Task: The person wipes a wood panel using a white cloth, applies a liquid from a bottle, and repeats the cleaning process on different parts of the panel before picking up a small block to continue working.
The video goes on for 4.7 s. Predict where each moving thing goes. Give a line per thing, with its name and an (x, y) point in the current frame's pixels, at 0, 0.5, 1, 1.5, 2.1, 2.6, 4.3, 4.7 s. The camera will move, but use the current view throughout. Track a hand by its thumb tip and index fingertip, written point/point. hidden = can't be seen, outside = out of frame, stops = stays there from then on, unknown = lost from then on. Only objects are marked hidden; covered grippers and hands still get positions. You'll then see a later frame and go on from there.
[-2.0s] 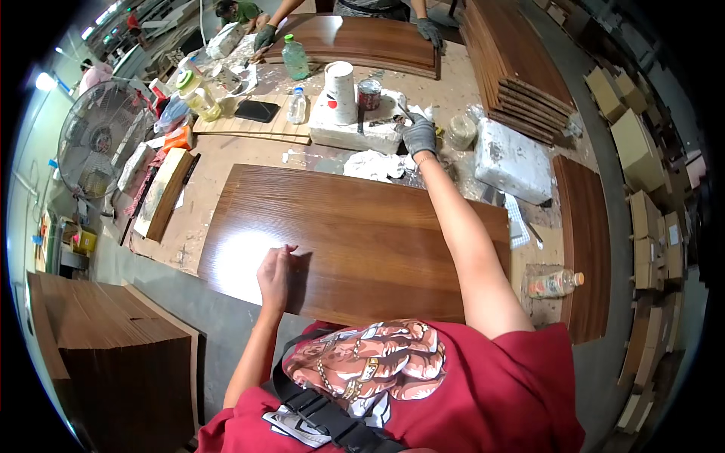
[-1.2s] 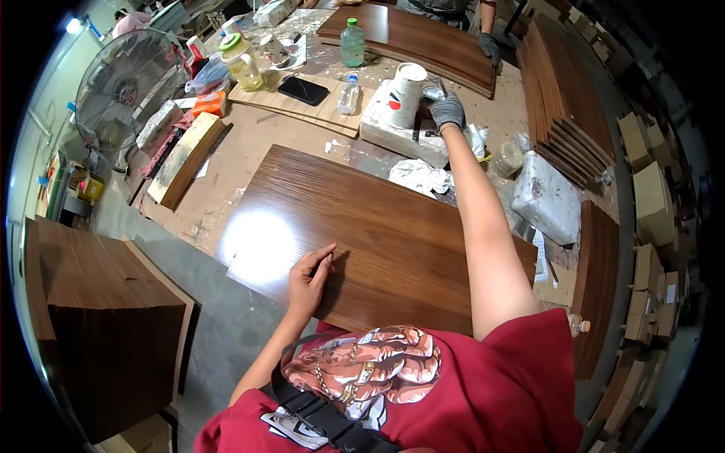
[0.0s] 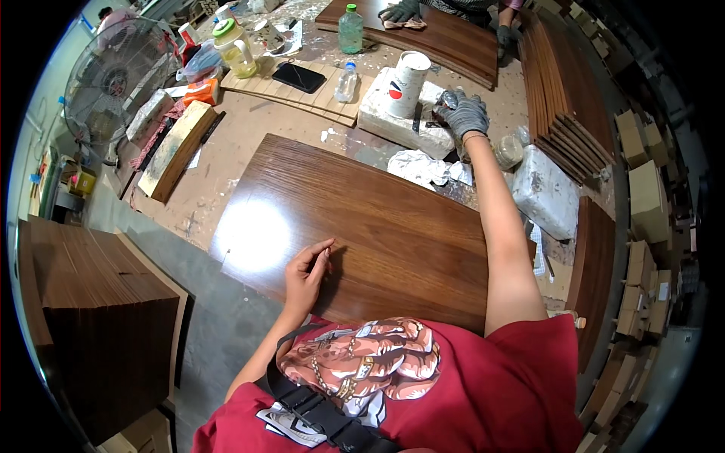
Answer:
brown wood panel: (368, 232) (368, 232) (368, 232) (368, 232) (401, 226) (395, 226) (387, 248) (384, 254)
white cloth: (420, 169) (414, 166) (421, 152) (299, 198) (259, 195) (251, 251) (531, 260) (550, 262)
left hand: (326, 253)/(331, 241) (325, 252)/(331, 242) (325, 254)/(332, 244) (243, 275)/(250, 294) (261, 272)/(267, 285) (252, 290)/(258, 275) (282, 151)/(271, 138) (274, 138)/(279, 134)
right hand: (438, 109)/(460, 89) (416, 172)/(419, 156) (429, 149)/(432, 138) (296, 228)/(291, 200) (266, 220)/(263, 193) (256, 293)/(256, 269) (510, 241)/(516, 238) (545, 246)/(546, 246)

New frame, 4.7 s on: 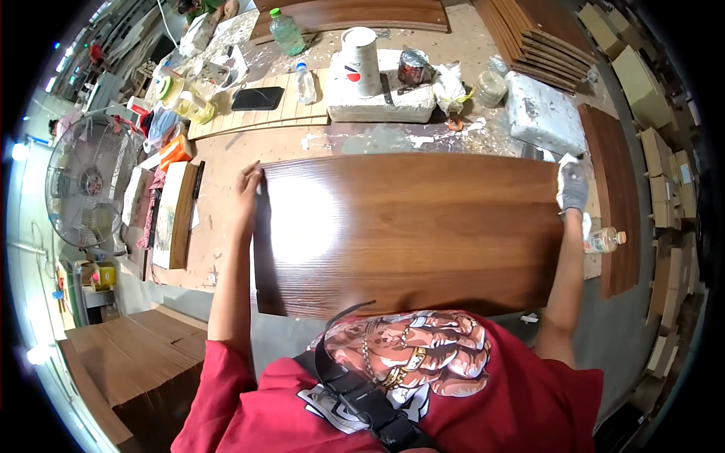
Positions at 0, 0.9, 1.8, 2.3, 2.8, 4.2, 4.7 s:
brown wood panel: (408, 232) (399, 187) (449, 183) (420, 176) (422, 167) (451, 183) (429, 238)
white cloth: (569, 181) (642, 181) (249, 192) (642, 180) (619, 166) (578, 217) (597, 250)
left hand: (255, 169)/(258, 164) (154, 204)/(165, 186) (156, 189)/(174, 166) (150, 183)/(165, 163) (136, 192)/(152, 172) (134, 215)/(143, 205) (208, 325)/(211, 312)
right hand: (557, 167)/(559, 166) (652, 186)/(648, 172) (170, 233)/(166, 214) (639, 177)/(638, 170) (615, 170)/(620, 162) (583, 200)/(582, 194) (593, 247)/(597, 235)

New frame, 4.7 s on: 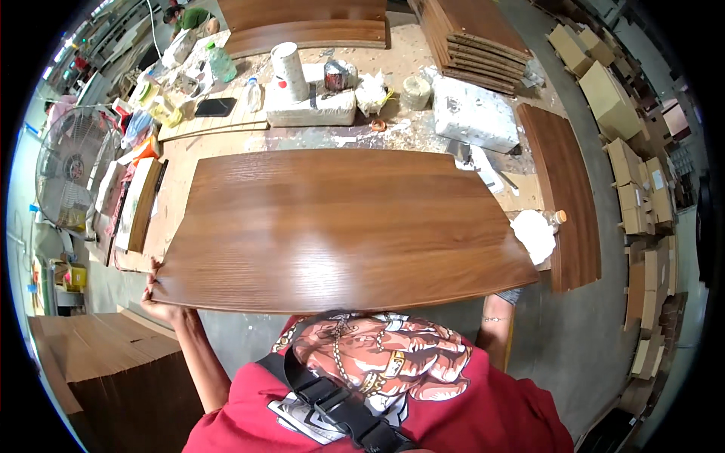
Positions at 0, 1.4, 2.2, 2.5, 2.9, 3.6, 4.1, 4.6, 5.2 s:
brown wood panel: (346, 226) (341, 210) stops
white cloth: (534, 234) (273, 182) (218, 247) (266, 196) (303, 253) (350, 248) (352, 243) (384, 202) (487, 167)
left hand: (145, 290)/(149, 278) (195, 269)/(193, 258) (196, 283)/(198, 282) (164, 272)/(167, 273) (171, 228)/(181, 221) (226, 218)/(223, 197) (226, 219)/(222, 197) (224, 216)/(221, 197) (211, 222)/(210, 205)
right hand: (527, 231)/(533, 219) (258, 201)/(257, 198) (203, 261)/(201, 244) (252, 208)/(246, 194) (294, 272)/(295, 255) (340, 270)/(345, 246) (333, 243)/(346, 226) (372, 210)/(373, 196) (457, 152)/(465, 142)

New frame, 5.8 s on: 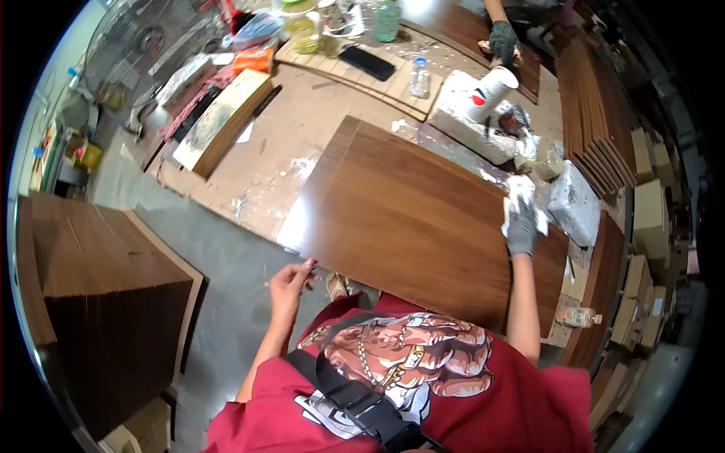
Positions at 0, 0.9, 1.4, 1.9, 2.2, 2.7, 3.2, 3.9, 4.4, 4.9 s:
white cloth: (522, 202) (331, 181) (530, 252) (497, 276) (547, 244) (540, 321) (546, 309) (498, 263) stops
small white block: hidden hidden hidden hidden hidden hidden (561, 237) (559, 233) (554, 263) (533, 334)
left hand: (307, 265)/(310, 270) (271, 248)/(286, 249) (285, 212)/(303, 220) (482, 283)/(491, 254) (547, 250)/(554, 226) (525, 336)/(545, 319) (529, 319)/(550, 307) (488, 278)/(499, 256) unknown
right hand: (510, 209)/(518, 197) (339, 203)/(334, 184) (508, 252)/(517, 242) (509, 302)/(518, 281) (564, 276)/(570, 260) (561, 265)/(571, 251) (560, 245)/(565, 230) (561, 239)/(563, 230) (556, 268)/(559, 256) (534, 339)/(543, 324)

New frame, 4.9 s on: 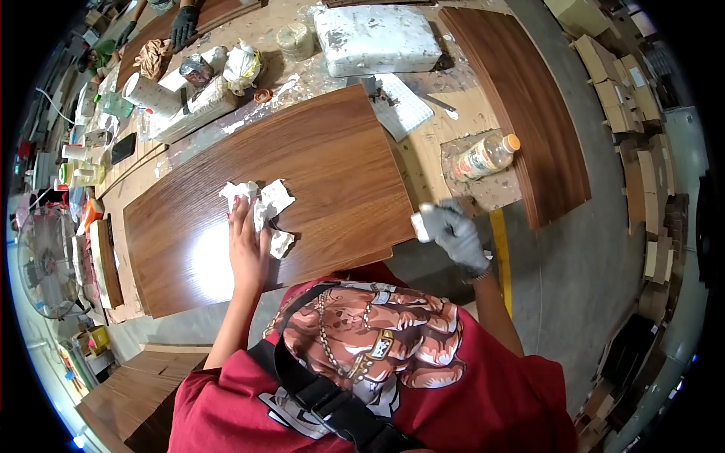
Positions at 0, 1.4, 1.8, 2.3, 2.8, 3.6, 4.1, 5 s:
white cloth: (263, 207) (272, 208) (269, 211) (229, 243) (230, 241) (193, 252) (154, 255) (158, 254)
small white block: (421, 226) (376, 83) (428, 240) (341, 262) (371, 253) (362, 259) (318, 275) (164, 312)
left hand: (262, 230)/(252, 202) (269, 230)/(261, 205) (268, 231)/(258, 205) (230, 260)/(219, 236) (232, 257)/(221, 235) (190, 265)/(181, 243) (155, 270)/(149, 250) (159, 268)/(155, 248)
right hand: (434, 230)/(424, 206) (375, 86)/(372, 78) (441, 248)/(430, 226) (346, 277)/(352, 263) (367, 265)/(382, 253) (349, 271)/(360, 255) (309, 285)/(314, 276) (173, 323)/(165, 312)

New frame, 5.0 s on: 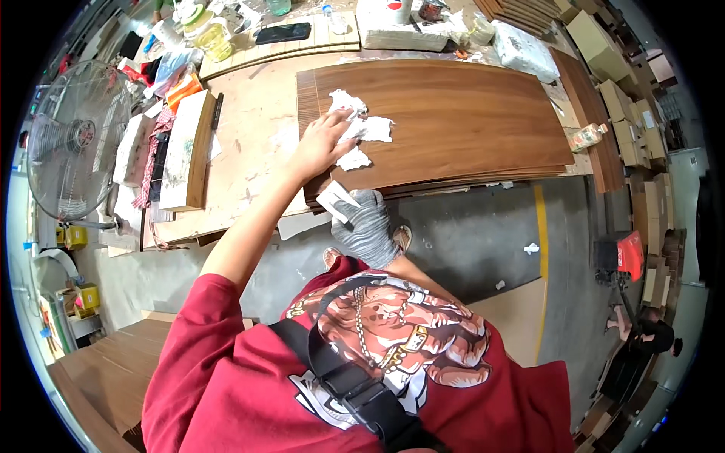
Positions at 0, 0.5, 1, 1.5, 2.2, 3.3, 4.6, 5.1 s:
white cloth: (358, 127) (351, 128) (356, 131) (349, 134) (398, 165) hidden (418, 190) (418, 188)
small white block: (338, 200) (351, 200) (460, 180) (566, 172) (398, 92) (337, 185) (329, 170) (329, 166)
left hand: (353, 142)/(352, 121) (348, 144)/(349, 123) (355, 144)/(346, 122) (344, 148)/(337, 124) (399, 192)/(394, 162) (418, 204)/(417, 180) (415, 204)/(413, 176) (413, 200)/(410, 182)
right hand: (346, 219)/(343, 199) (356, 214)/(352, 199) (458, 194)/(471, 180) (561, 174)/(571, 169) (416, 93)/(399, 88) (357, 187)/(338, 179) (345, 171)/(330, 164) (349, 175)/(334, 166)

